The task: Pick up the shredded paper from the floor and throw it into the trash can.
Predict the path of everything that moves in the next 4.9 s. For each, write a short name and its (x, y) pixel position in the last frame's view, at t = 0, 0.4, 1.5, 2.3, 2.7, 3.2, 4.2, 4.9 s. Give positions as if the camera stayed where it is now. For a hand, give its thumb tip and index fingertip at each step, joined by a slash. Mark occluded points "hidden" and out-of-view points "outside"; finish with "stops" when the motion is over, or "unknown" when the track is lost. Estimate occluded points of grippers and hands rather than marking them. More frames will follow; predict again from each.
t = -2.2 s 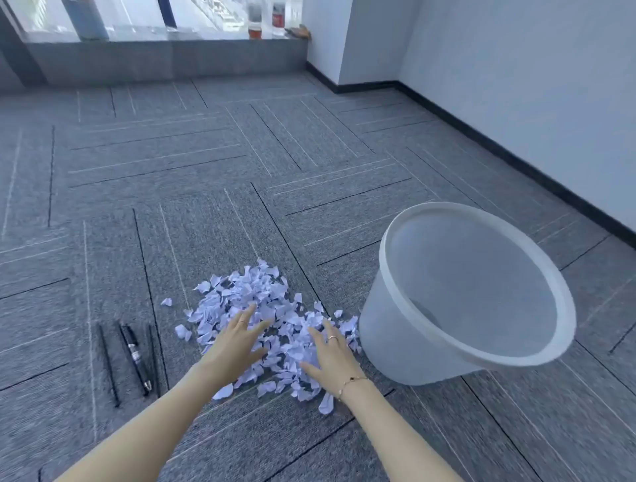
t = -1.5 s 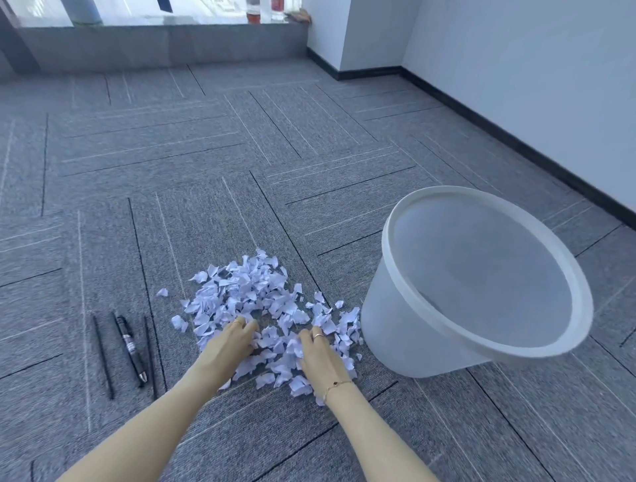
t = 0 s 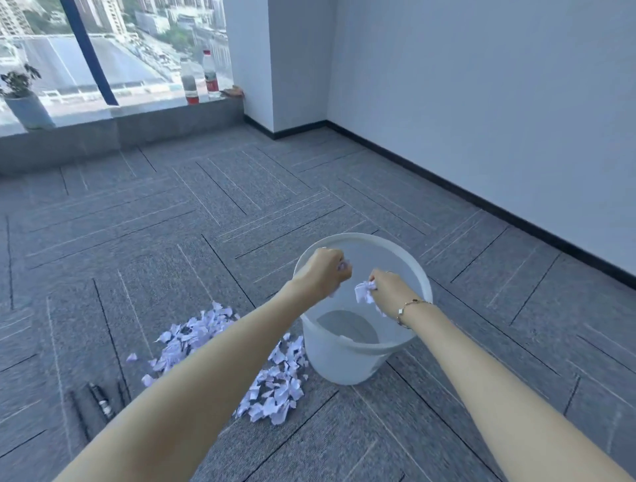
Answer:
shredded white paper: (362, 290) (352, 321) (233, 373) (233, 373) (228, 368) (225, 366) (223, 362) (301, 252)
left hand: (343, 263)/(334, 271) (344, 276)/(347, 267) (204, 308)/(212, 292) (215, 358)/(210, 330) (223, 369)/(210, 336) (229, 383)/(223, 357) (208, 357)/(202, 370) (288, 252)/(274, 268)
right hand: (376, 290)/(375, 291) (374, 286)/(374, 286) (278, 284)/(268, 270) (259, 376)/(270, 347) (241, 392)/(262, 350) (228, 400)/(241, 361) (255, 367)/(249, 371) (313, 255)/(321, 261)

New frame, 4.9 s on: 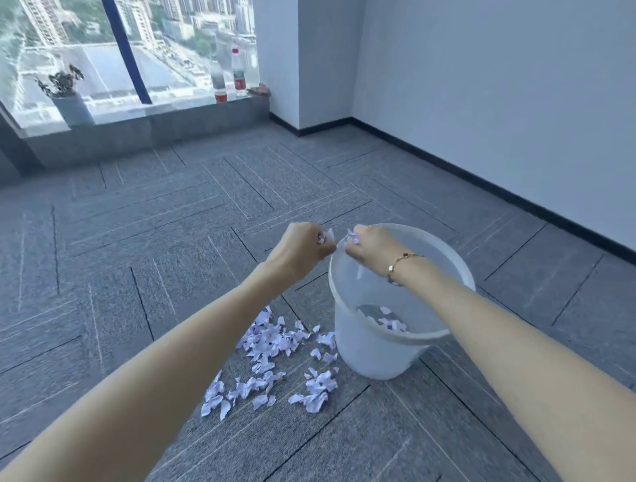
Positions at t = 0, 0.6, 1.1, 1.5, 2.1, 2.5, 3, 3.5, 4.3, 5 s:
shredded white paper: (342, 238) (400, 268) (391, 321) (391, 321) (391, 321) (391, 321) (261, 350) (250, 354) (249, 364) (252, 372)
left hand: (328, 238)/(316, 252) (380, 265)/(377, 272) (377, 266)/(379, 269) (366, 254)/(371, 252) (265, 271)/(253, 248) (238, 316)/(228, 295) (276, 324)/(272, 298) (250, 350)/(254, 327) (244, 349)/(246, 336) (277, 323)/(278, 309)
right hand: (353, 242)/(363, 247) (407, 273)/(420, 278) (413, 273)/(417, 289) (416, 269)/(426, 289) (315, 262)/(315, 259) (290, 327)/(290, 320) (307, 342)/(320, 324) (272, 376)/(270, 358) (278, 368)/(271, 352) (285, 369)/(291, 345)

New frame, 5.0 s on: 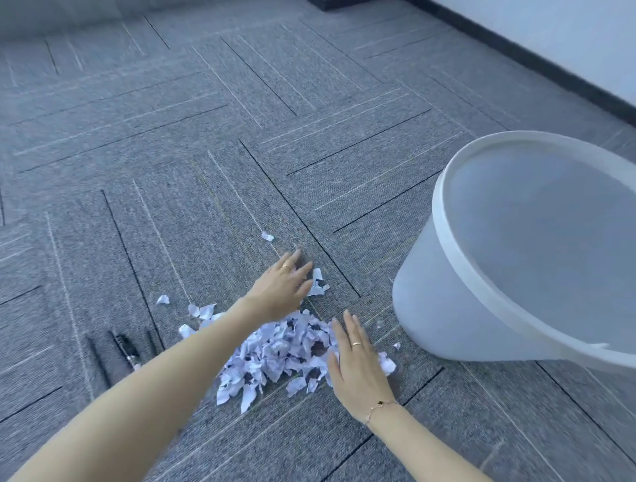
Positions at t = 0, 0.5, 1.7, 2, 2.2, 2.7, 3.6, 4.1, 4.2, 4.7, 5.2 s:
shredded white paper: (283, 348) (273, 348) (273, 348) (274, 341) (278, 338) (286, 272) (469, 235) (290, 358) stops
left hand: (313, 281)/(313, 259) (204, 291)/(192, 269) (263, 339)/(260, 334) (264, 337)/(262, 336) (271, 334)/(258, 346) (271, 288)/(256, 304) (519, 234)/(516, 208) (532, 217)/(518, 227) (546, 197)/(530, 212) (264, 229)/(278, 225) (241, 268)/(252, 242)
right hand: (329, 346)/(335, 312) (366, 349)/(381, 316) (269, 357)/(276, 343) (295, 358)/(288, 339) (300, 330)/(296, 329) (304, 269)/(315, 281) (578, 207)/(568, 225) (605, 244)/(616, 269) (607, 246)/(607, 273) (388, 250)/(369, 237) (339, 309)/(331, 294)

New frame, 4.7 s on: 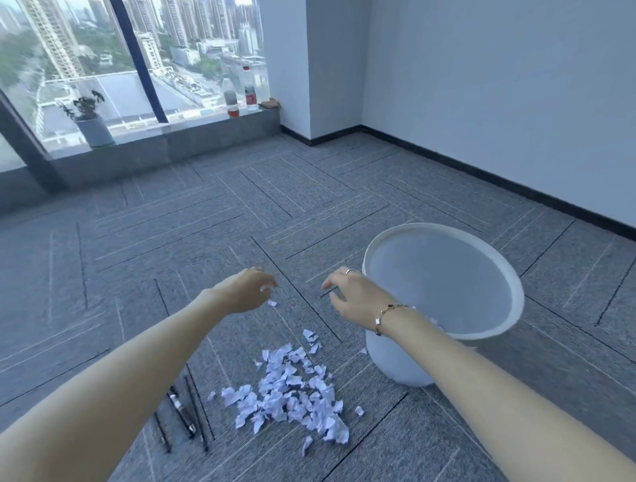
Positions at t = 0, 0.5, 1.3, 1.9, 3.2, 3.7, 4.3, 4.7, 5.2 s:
shredded white paper: (293, 393) (293, 393) (293, 393) (290, 392) (286, 371) (286, 381) (291, 382) (289, 378) (286, 389)
left hand: (268, 288)/(277, 287) (254, 323)/(261, 305) (271, 320)/(281, 305) (273, 365)/(279, 348) (269, 344)/(270, 324) (261, 394)/(266, 363) (263, 380)/(245, 351) (286, 388)/(289, 351) (281, 399)/(279, 376)
right hand: (332, 291)/(325, 286) (321, 345)/(317, 337) (329, 375)/(345, 348) (324, 387)/(322, 376) (300, 338)/(300, 322) (306, 388)/(304, 366) (318, 399)/(343, 375) (292, 378)/(305, 346) (288, 392)/(297, 378)

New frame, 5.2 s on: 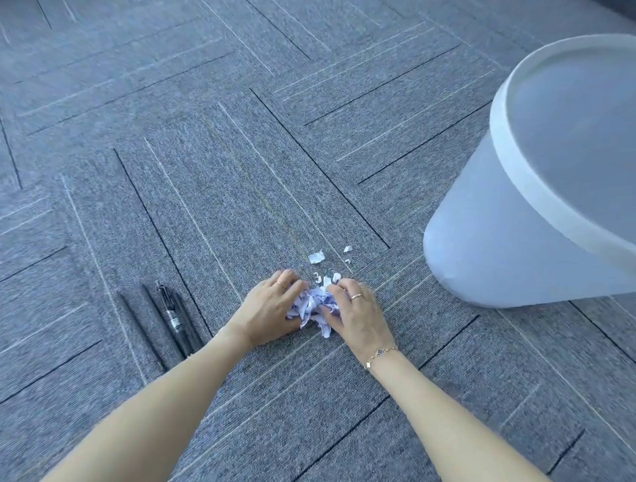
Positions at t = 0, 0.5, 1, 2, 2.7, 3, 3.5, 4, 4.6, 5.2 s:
shredded white paper: (314, 304) (325, 304) (338, 229) outside (600, 231) (600, 231) (600, 231) (600, 231) (331, 313) (336, 278)
left hand: (309, 319)/(305, 289) (310, 305)/(303, 296) (312, 229)/(299, 241) (568, 163)/(557, 157) (554, 163)/(541, 159) (631, 93)/(613, 106) (283, 220)/(304, 198) (291, 318)/(293, 277) (334, 329)/(322, 272) (322, 284)/(338, 246)
right hand: (319, 310)/(329, 292) (353, 317)/(358, 307) (378, 240)/(377, 231) outside outside outside (423, 247)/(398, 225) (370, 343)/(362, 301) (346, 345)/(371, 296) (335, 282)/(348, 238)

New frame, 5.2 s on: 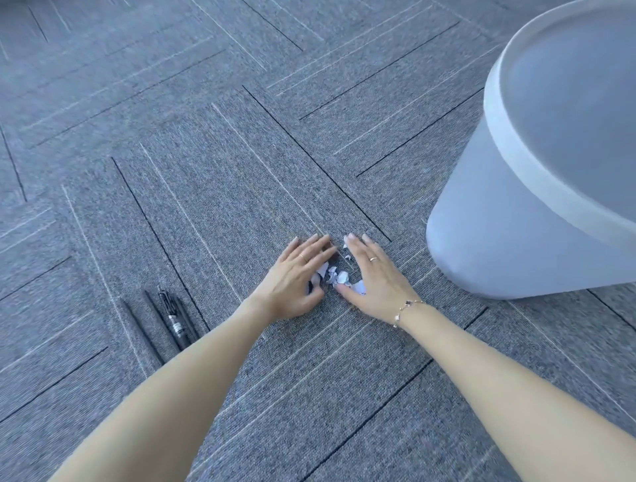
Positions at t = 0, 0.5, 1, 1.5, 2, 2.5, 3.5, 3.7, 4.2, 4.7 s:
shredded white paper: (335, 276) (322, 297) (321, 276) (314, 263) (317, 264) (297, 285) (313, 270) (313, 265) (310, 257) (349, 260)
left hand: (322, 282)/(337, 242) (289, 311)/(289, 272) (318, 280)/(318, 251) (300, 268)/(295, 267) (300, 283)/(296, 274) (269, 272)/(258, 285) (263, 264)/(260, 270) (285, 265)/(282, 265) (281, 263)/(280, 271) (328, 250)/(309, 255)
right hand: (336, 280)/(346, 234) (353, 302)/(359, 262) (324, 281)/(330, 256) (330, 265)/(334, 263) (358, 262)/(367, 272) (372, 270)/(366, 271) (357, 267)/(362, 270) (344, 270)/(348, 267) (327, 270)/(331, 265) (388, 270)/(383, 272)

